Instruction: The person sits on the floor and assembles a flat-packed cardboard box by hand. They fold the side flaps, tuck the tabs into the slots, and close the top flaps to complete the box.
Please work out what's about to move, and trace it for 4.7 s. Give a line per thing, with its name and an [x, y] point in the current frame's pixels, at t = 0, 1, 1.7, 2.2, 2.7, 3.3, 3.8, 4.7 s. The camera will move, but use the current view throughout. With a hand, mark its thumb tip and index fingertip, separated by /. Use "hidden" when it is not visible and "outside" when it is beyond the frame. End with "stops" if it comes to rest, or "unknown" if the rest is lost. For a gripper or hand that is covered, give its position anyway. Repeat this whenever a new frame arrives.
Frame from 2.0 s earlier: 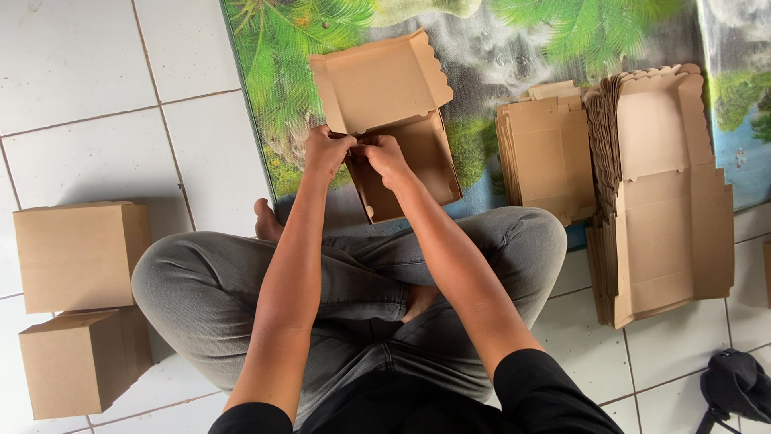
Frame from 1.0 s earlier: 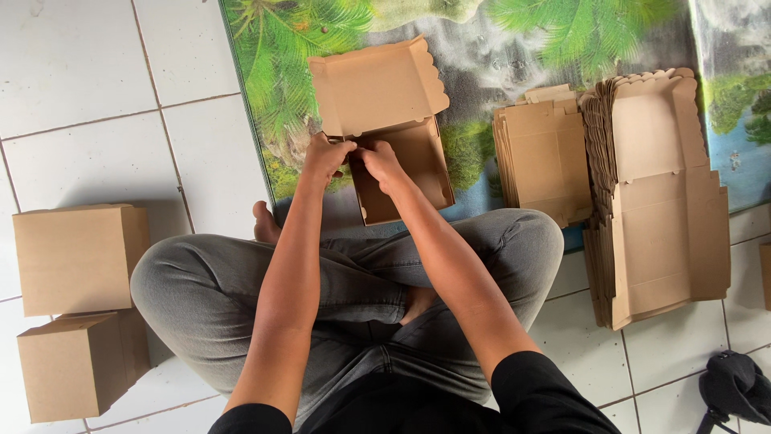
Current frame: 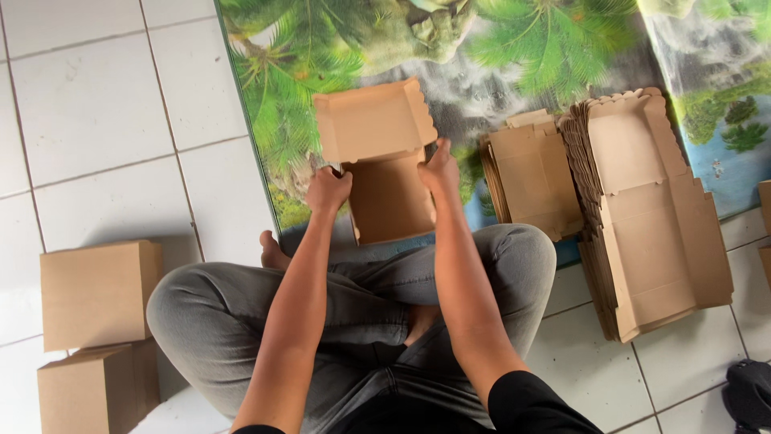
brown cardboard box with scalloped lid: [381, 159] [356, 165] [359, 172] [355, 161] [360, 169] [361, 167] [364, 178] [357, 168]
left hand: [347, 178]/[339, 184] [310, 147]/[318, 157] [321, 148]/[312, 134] [316, 123]/[295, 100] [300, 102]/[287, 74] [320, 108]/[303, 86] [349, 132]/[354, 135] [318, 143]/[315, 101]
right hand: [424, 166]/[439, 145] [398, 139]/[392, 140] [393, 143]/[397, 136] [390, 128]/[394, 127] [415, 95]/[424, 69] [407, 104]/[419, 86] [377, 123]/[376, 131] [416, 117]/[428, 70]

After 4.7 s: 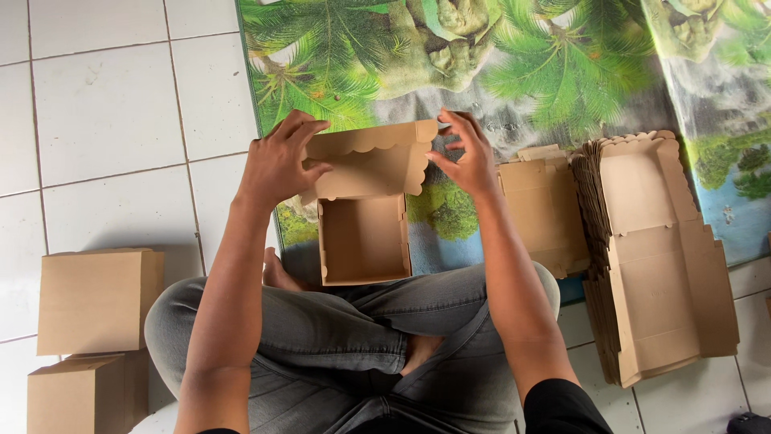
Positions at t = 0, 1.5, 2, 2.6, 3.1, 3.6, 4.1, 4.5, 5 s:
left hand: [328, 171]/[328, 130] [330, 136]/[326, 122] [327, 140]/[326, 141] [337, 201]/[321, 179] [333, 164]/[327, 184] [334, 142]/[334, 139] [326, 129]/[320, 111] [342, 140]/[307, 102] [317, 124]/[283, 90]
right hand: [427, 151]/[443, 107] [426, 129]/[429, 132] [409, 146]/[414, 148] [396, 195]/[405, 163] [405, 160]/[408, 162] [409, 136]/[407, 132] [423, 128]/[417, 141] [406, 141]/[435, 108] [426, 135]/[438, 112]

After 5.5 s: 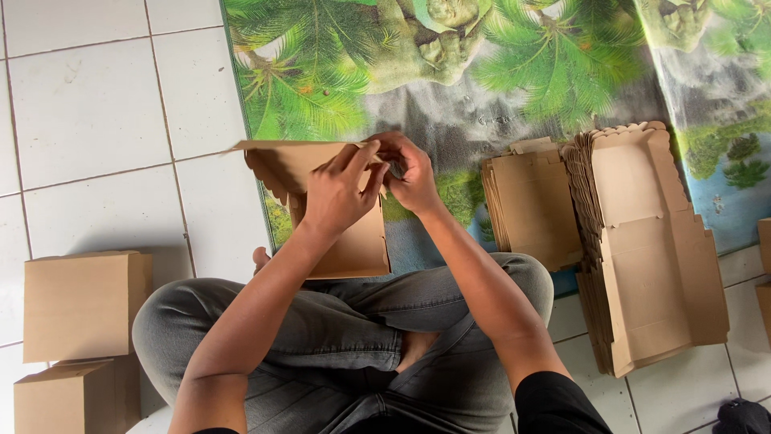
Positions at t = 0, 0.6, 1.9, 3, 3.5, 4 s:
left hand: [382, 167]/[380, 144] [345, 148]/[343, 131] [369, 162]/[368, 158] [372, 162]/[366, 162] [372, 163]/[366, 162] [367, 158]/[362, 154]
right hand: [371, 164]/[369, 148] [368, 159]/[372, 155] [383, 149]/[381, 158] [384, 146]/[382, 158] [381, 149]/[381, 160] [383, 151]/[380, 153]

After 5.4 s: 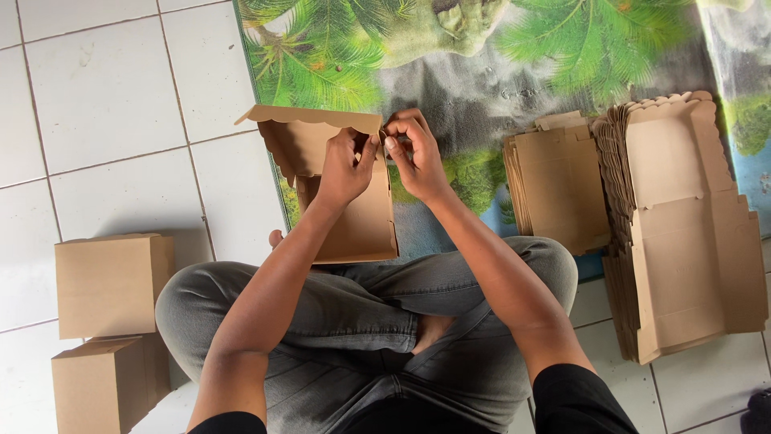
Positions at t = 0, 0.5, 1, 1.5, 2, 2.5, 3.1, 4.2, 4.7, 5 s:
brown cardboard box with scalloped lid: [331, 181] [325, 184] [325, 183] [323, 182] [341, 173] [393, 156] [387, 173] [395, 179] [388, 176] [388, 175]
left hand: [371, 134]/[371, 143] [374, 139]/[375, 176] [370, 136]/[373, 157] [374, 143]/[366, 155] [380, 143]/[382, 139] [354, 119]/[316, 79] [333, 109]/[322, 82] [362, 130]/[349, 127] [356, 123]/[352, 114] [362, 127]/[353, 115]
right hand: [391, 133]/[386, 139] [378, 146]/[384, 139] [380, 143]/[377, 125] [373, 152]/[375, 133] [420, 117]/[416, 122] [468, 97]/[470, 105] [456, 94]/[467, 102] [381, 137]/[400, 136] stops

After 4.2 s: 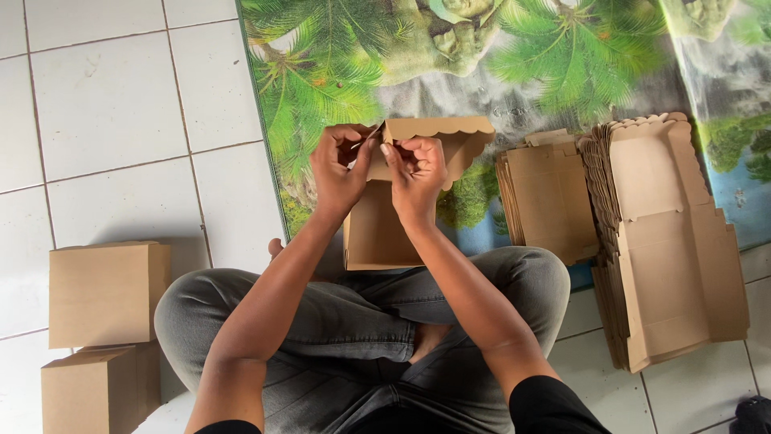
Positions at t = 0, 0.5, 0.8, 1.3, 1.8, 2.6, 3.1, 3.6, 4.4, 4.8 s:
brown cardboard box with scalloped lid: [400, 187] [393, 184] [393, 183] [391, 186] [393, 187] [393, 190] [390, 188] [390, 181] [382, 184] [381, 186]
left hand: [370, 140]/[358, 137] [364, 133]/[360, 125] [369, 137]/[362, 126] [373, 140]/[362, 130] [375, 146]/[375, 139] [373, 156]/[385, 146] [364, 153]/[373, 125] [351, 137]/[335, 98] [325, 132]/[325, 112] [322, 133]/[324, 115]
right hand: [387, 146]/[405, 146] [383, 147]/[400, 146] [384, 147]/[399, 146] [382, 151]/[395, 153] [386, 151]/[399, 158] [388, 157]/[400, 179] [392, 150]/[402, 175] [455, 142]/[467, 105] [443, 129]/[441, 100] [445, 134]/[439, 102]

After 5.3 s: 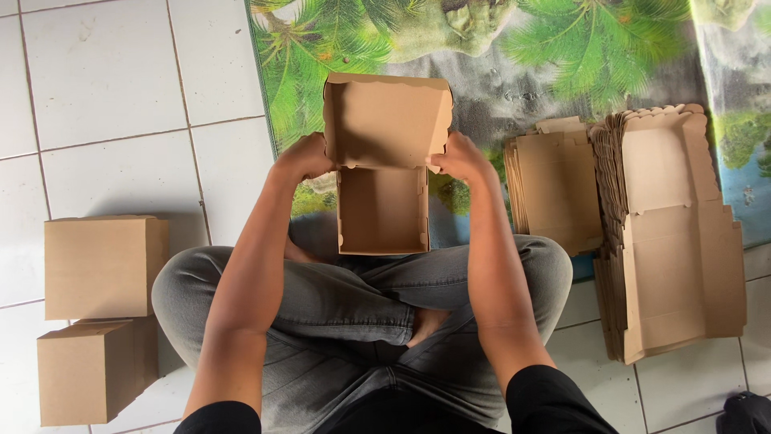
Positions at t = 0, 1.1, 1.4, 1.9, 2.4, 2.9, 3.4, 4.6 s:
left hand: [339, 170]/[327, 151] [321, 150]/[322, 143] [338, 196]/[322, 188] [340, 190]/[332, 199] [342, 185]/[332, 191] [340, 188]/[330, 191] [340, 194]/[328, 187] [339, 201]/[327, 134]
right hand: [433, 161]/[439, 143] [441, 148]/[438, 145] [430, 184]/[435, 181] [423, 191]/[432, 185] [420, 188]/[431, 179] [415, 192]/[426, 182] [416, 195]/[424, 185] [418, 197]/[423, 125]

